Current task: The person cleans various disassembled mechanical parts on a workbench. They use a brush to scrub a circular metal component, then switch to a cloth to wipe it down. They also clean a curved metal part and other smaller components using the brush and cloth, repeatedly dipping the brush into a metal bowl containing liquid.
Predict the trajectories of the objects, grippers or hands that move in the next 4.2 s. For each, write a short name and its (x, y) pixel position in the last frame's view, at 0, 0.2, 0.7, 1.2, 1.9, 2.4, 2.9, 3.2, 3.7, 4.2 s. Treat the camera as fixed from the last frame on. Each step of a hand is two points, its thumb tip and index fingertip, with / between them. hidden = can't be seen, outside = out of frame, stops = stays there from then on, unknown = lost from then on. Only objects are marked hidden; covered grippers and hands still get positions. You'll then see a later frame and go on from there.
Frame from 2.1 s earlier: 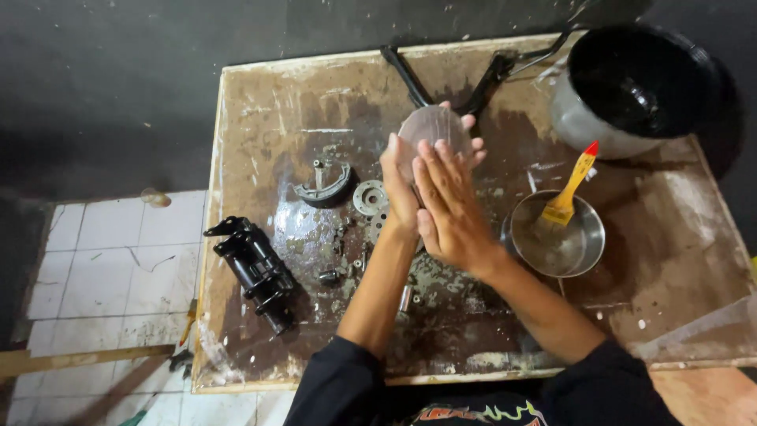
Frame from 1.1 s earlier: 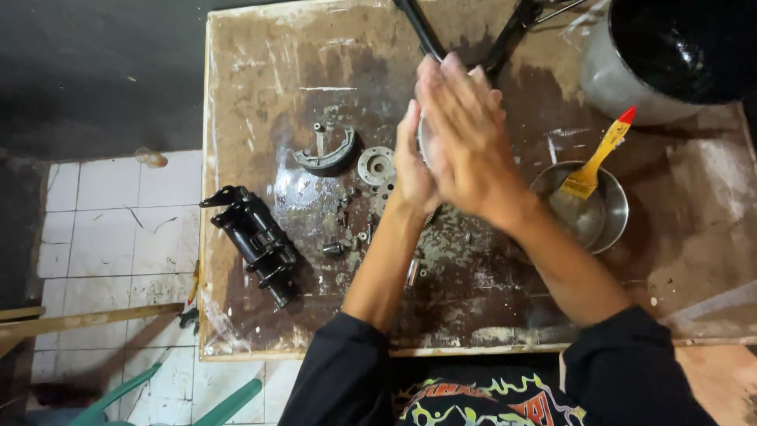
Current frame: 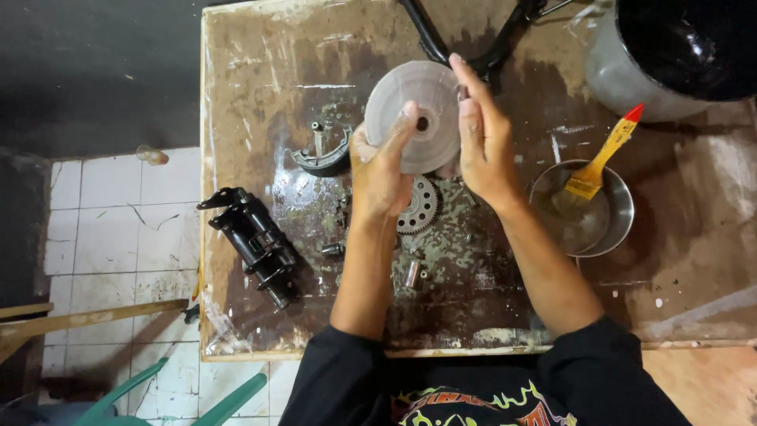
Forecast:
round silver pulley disc: (418, 117) (394, 111) (414, 96) (419, 93) (426, 101) (422, 93) (414, 90) (419, 95) (429, 97) (412, 92)
reddish folded sandpaper: (462, 95) (480, 105) hidden hidden (451, 56) (437, 89) (424, 118) (417, 134) (447, 113) (436, 98)
left hand: (409, 109)/(414, 94) (380, 105)/(385, 91) (381, 98)/(400, 81) (383, 101)/(402, 80) (397, 103)/(415, 82) (391, 101)/(415, 89) (367, 101)/(399, 93) (371, 107)/(403, 96) (394, 100)/(414, 87) (381, 103)/(401, 94)
right hand: (470, 98)/(462, 59) (497, 105)/(485, 82) (427, 127)/(442, 147) (430, 112)/(451, 133) (442, 70)/(462, 97) (426, 93)/(439, 112) (421, 117)/(436, 132) (427, 115)/(449, 131) (447, 110)/(445, 97) (427, 129)/(433, 102)

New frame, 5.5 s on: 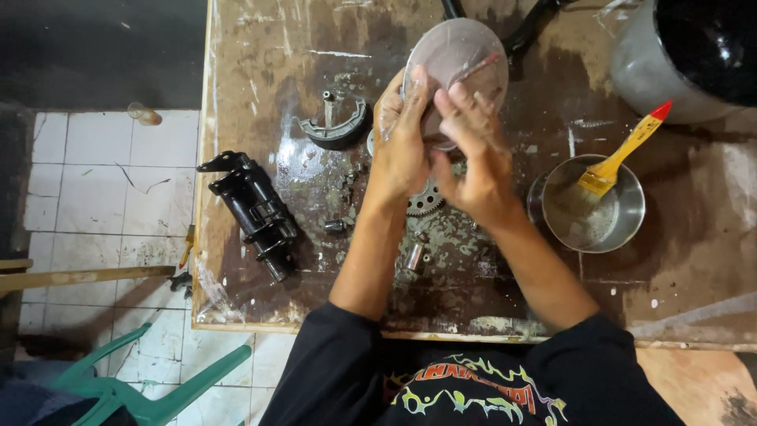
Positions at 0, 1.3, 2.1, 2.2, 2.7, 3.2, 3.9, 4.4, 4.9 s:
round silver pulley disc: (457, 80) (457, 109) (450, 114) (454, 113) (453, 116) (452, 102) (470, 106) (456, 103) (449, 94)
reddish folded sandpaper: (473, 83) (468, 97) (468, 140) (471, 129) (454, 127) (434, 138) (419, 107) (448, 120) (469, 87)
left hand: (419, 70)/(446, 55) (413, 73)/(445, 76) (414, 72)/(444, 85) (415, 77)/(437, 96) (411, 84)/(427, 95) (402, 76)/(424, 94) (374, 65)/(434, 83) (419, 74)/(439, 76) (404, 71)/(432, 67)
right hand: (439, 143)/(450, 119) (472, 131)/(463, 125) (484, 160)/(481, 161) (487, 145)/(479, 142) (464, 154)/(447, 140) (446, 156)/(427, 145) (428, 123)/(414, 97) (452, 127)/(442, 111) (477, 112)/(457, 95)

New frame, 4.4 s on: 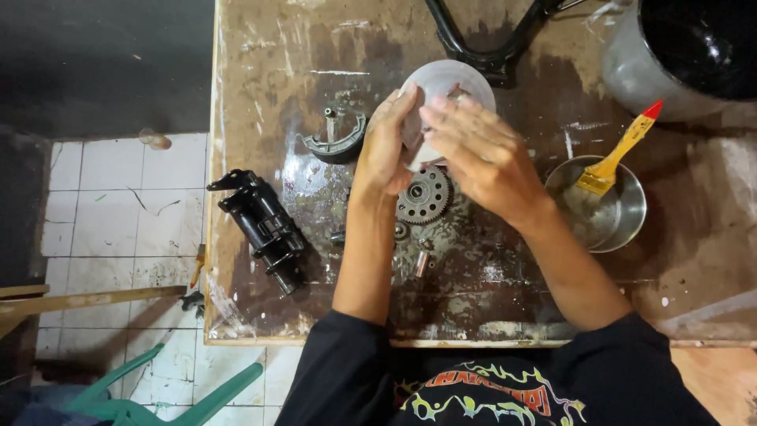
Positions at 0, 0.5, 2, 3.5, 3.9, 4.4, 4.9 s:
round silver pulley disc: (447, 111) (440, 103) (453, 127) (441, 117) (441, 120) (436, 119) (442, 120)
reddish folded sandpaper: (440, 128) (459, 96) (462, 88) (434, 134) (446, 122) (440, 116) (440, 135)
right hand: (445, 134)/(434, 119) (467, 119)/(448, 104) (471, 112)/(448, 102) (439, 149)/(424, 138) (447, 147)/(443, 145) (454, 136)/(442, 118) (439, 160)/(429, 152)

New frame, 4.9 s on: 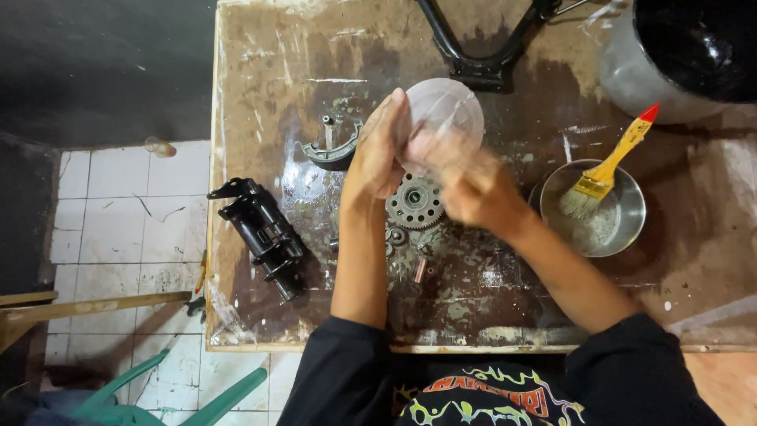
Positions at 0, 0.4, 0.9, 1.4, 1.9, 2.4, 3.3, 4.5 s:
round silver pulley disc: (439, 127) (435, 129) (440, 131) (437, 128) (447, 126) (443, 120) (398, 124) (422, 113)
reddish folded sandpaper: (435, 142) (433, 144) (452, 98) (424, 163) (435, 144) (474, 92) (535, 112) (449, 130)
left hand: (400, 92)/(425, 102) (395, 94)/(420, 100) (404, 103)/(409, 123) (396, 88)/(419, 102) (406, 97)/(423, 107) (379, 83)/(431, 96) (395, 90)/(416, 102) (389, 97)/(430, 52)
right hand: (435, 166)/(425, 159) (435, 164)/(441, 172) (450, 129)/(450, 131) (441, 174)/(449, 179) (443, 164)/(443, 162) (465, 143)/(470, 156) (518, 145)/(518, 123) (464, 143)/(458, 135)

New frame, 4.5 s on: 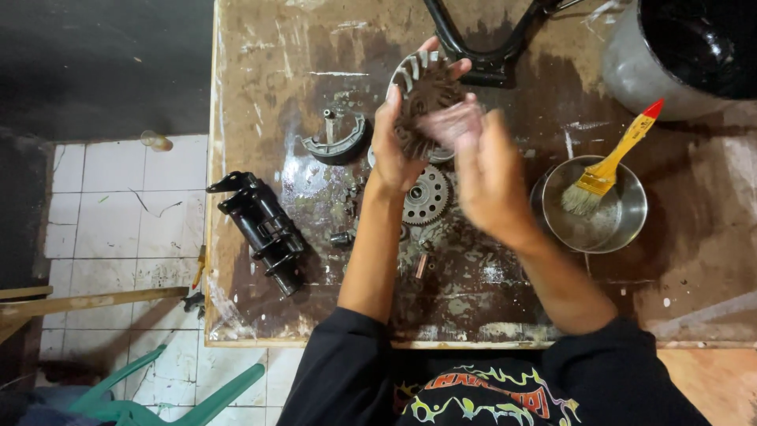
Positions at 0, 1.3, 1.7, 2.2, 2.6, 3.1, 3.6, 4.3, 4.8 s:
reddish folded sandpaper: (451, 122) (686, 58) hidden hidden hidden hidden (591, 195) (482, 128) (484, 128)
curved brake shoe: (337, 149) (337, 149) (337, 149) (356, 132) (340, 114) (392, 99) (454, 114) (484, 119) (481, 130)
left hand: (389, 87)/(431, 41) (445, 136)/(401, 84) (433, 116)/(381, 88) (363, 138)/(348, 116) (348, 127)/(329, 120) (355, 72)/(394, 89) (436, 79)/(458, 97) (472, 104)/(506, 125) (483, 115)/(497, 125)
right hand: (465, 135)/(459, 126) (737, 113)/(693, 111) unknown

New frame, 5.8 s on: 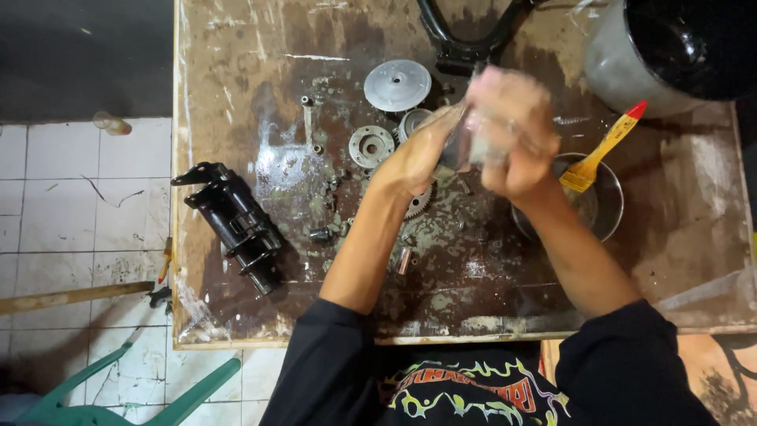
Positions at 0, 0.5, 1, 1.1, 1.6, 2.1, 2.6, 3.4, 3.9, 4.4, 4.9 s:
reddish folded sandpaper: (483, 124) (474, 130) (444, 173) (481, 132) (441, 194) (474, 95) (431, 187) (499, 91) (478, 120) (425, 171) (470, 103)
curved brake shoe: (457, 133) (448, 125) (464, 109) (453, 128) (473, 106) (444, 131) (455, 96) (446, 146) (438, 150) (427, 105) (436, 132)
left hand: (458, 105)/(480, 125) (455, 91)/(478, 108) (448, 94)/(477, 110) (454, 98)/(479, 115) (458, 119)/(477, 121) (446, 98)/(469, 123) (429, 128)/(457, 122) (438, 123)/(450, 135) (428, 117)/(443, 110) (423, 98)/(434, 95) (431, 85)/(455, 91)
right hand: (471, 155)/(458, 137) (481, 161)/(464, 121) (468, 125)/(465, 103) (459, 134)/(462, 115) (446, 162)/(443, 161) (455, 131)/(441, 110) (421, 179)/(421, 173) (495, 125)/(460, 93) (491, 135)/(455, 106) (419, 167)/(407, 153) (440, 139)/(435, 123)

